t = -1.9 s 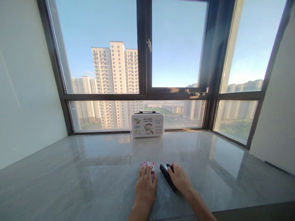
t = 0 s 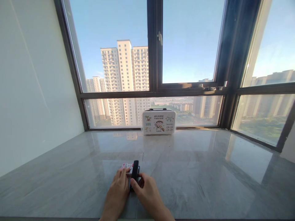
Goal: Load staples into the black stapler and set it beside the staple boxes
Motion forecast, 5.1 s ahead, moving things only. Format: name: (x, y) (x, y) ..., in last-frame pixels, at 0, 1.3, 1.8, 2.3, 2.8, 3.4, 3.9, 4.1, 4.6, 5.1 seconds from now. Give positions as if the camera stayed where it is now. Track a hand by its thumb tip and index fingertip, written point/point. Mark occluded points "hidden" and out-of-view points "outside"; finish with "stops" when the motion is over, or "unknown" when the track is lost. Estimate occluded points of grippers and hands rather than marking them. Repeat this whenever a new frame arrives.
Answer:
left hand: (127, 178)/(130, 169) (132, 175)/(133, 169) (131, 175)/(132, 169) (130, 174)/(132, 168) (127, 176)/(127, 167) (169, 176)/(165, 166) (168, 178)/(165, 167) (166, 177)/(164, 168) (164, 179)/(164, 169) (164, 177)/(160, 166)
right hand: (133, 180)/(134, 181) (139, 193)/(135, 182) (139, 192)/(135, 183) (139, 192)/(136, 182) (147, 188)/(148, 170) (177, 176)/(176, 165) (176, 176)/(176, 165) unknown

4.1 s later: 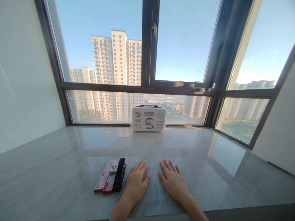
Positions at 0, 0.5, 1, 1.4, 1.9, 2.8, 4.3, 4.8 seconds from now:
left hand: (149, 175)/(149, 165) (147, 176)/(149, 166) (147, 175)/(145, 163) stops

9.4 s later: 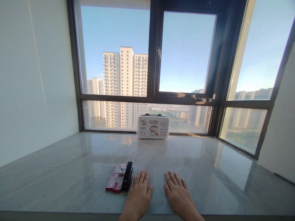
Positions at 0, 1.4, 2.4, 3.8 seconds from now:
black stapler: (127, 176) (145, 172) (162, 174) (162, 174)
pink staple box: (118, 183) (118, 183) (118, 183) (164, 189)

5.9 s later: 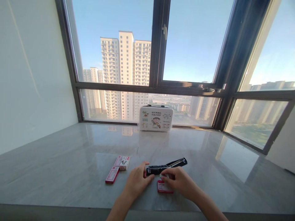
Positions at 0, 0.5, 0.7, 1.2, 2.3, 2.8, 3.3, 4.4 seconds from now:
black stapler: (165, 168) (164, 167) (164, 167) (164, 167) (163, 167) (164, 168) (163, 167) (159, 168)
silver strip of staples: (163, 177) (155, 167) (155, 166) (153, 168) hidden hidden hidden hidden
left hand: (152, 174)/(150, 167) (153, 174)/(152, 172) (153, 172)/(152, 169) (155, 168)/(156, 166) (155, 170)/(154, 167) (154, 170)/(155, 167) (154, 170)/(154, 168) (156, 177)/(155, 171)
right hand: (163, 178)/(161, 178) (155, 168)/(152, 167) (157, 167)/(155, 163) (158, 166)/(157, 169) (158, 162)/(160, 169) (158, 164)/(160, 167) (158, 161)/(159, 166) (158, 166)/(161, 165)

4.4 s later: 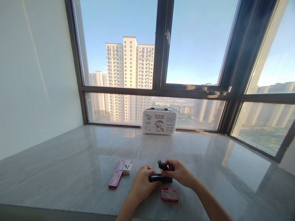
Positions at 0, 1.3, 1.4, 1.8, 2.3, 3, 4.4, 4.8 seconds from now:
black stapler: (163, 174) (174, 184) (173, 184) (172, 184) (173, 184) (173, 185) (174, 181) (172, 180)
white staple box: (127, 167) (127, 167) (127, 167) (127, 167) (127, 167) (127, 167) hidden (160, 170)
pink staple box: (115, 179) (115, 179) (115, 179) (116, 179) (149, 188) (165, 188) (166, 194) (165, 193)
pink staple box: (121, 166) (121, 166) (121, 166) (121, 166) (121, 166) (121, 167) (164, 184) (164, 183)
left hand: (160, 184)/(159, 177) (167, 203)/(167, 173) (170, 204)/(167, 173) (115, 181)/(119, 173) (153, 198)/(150, 180) (119, 173)/(121, 164) unknown
right hand: (161, 172)/(165, 170) (172, 179)/(167, 180) (173, 178)/(169, 176) (173, 181)/(173, 174) (173, 180)/(174, 174) (173, 180)/(173, 173) (169, 203)/(169, 183) (168, 200)/(167, 182)

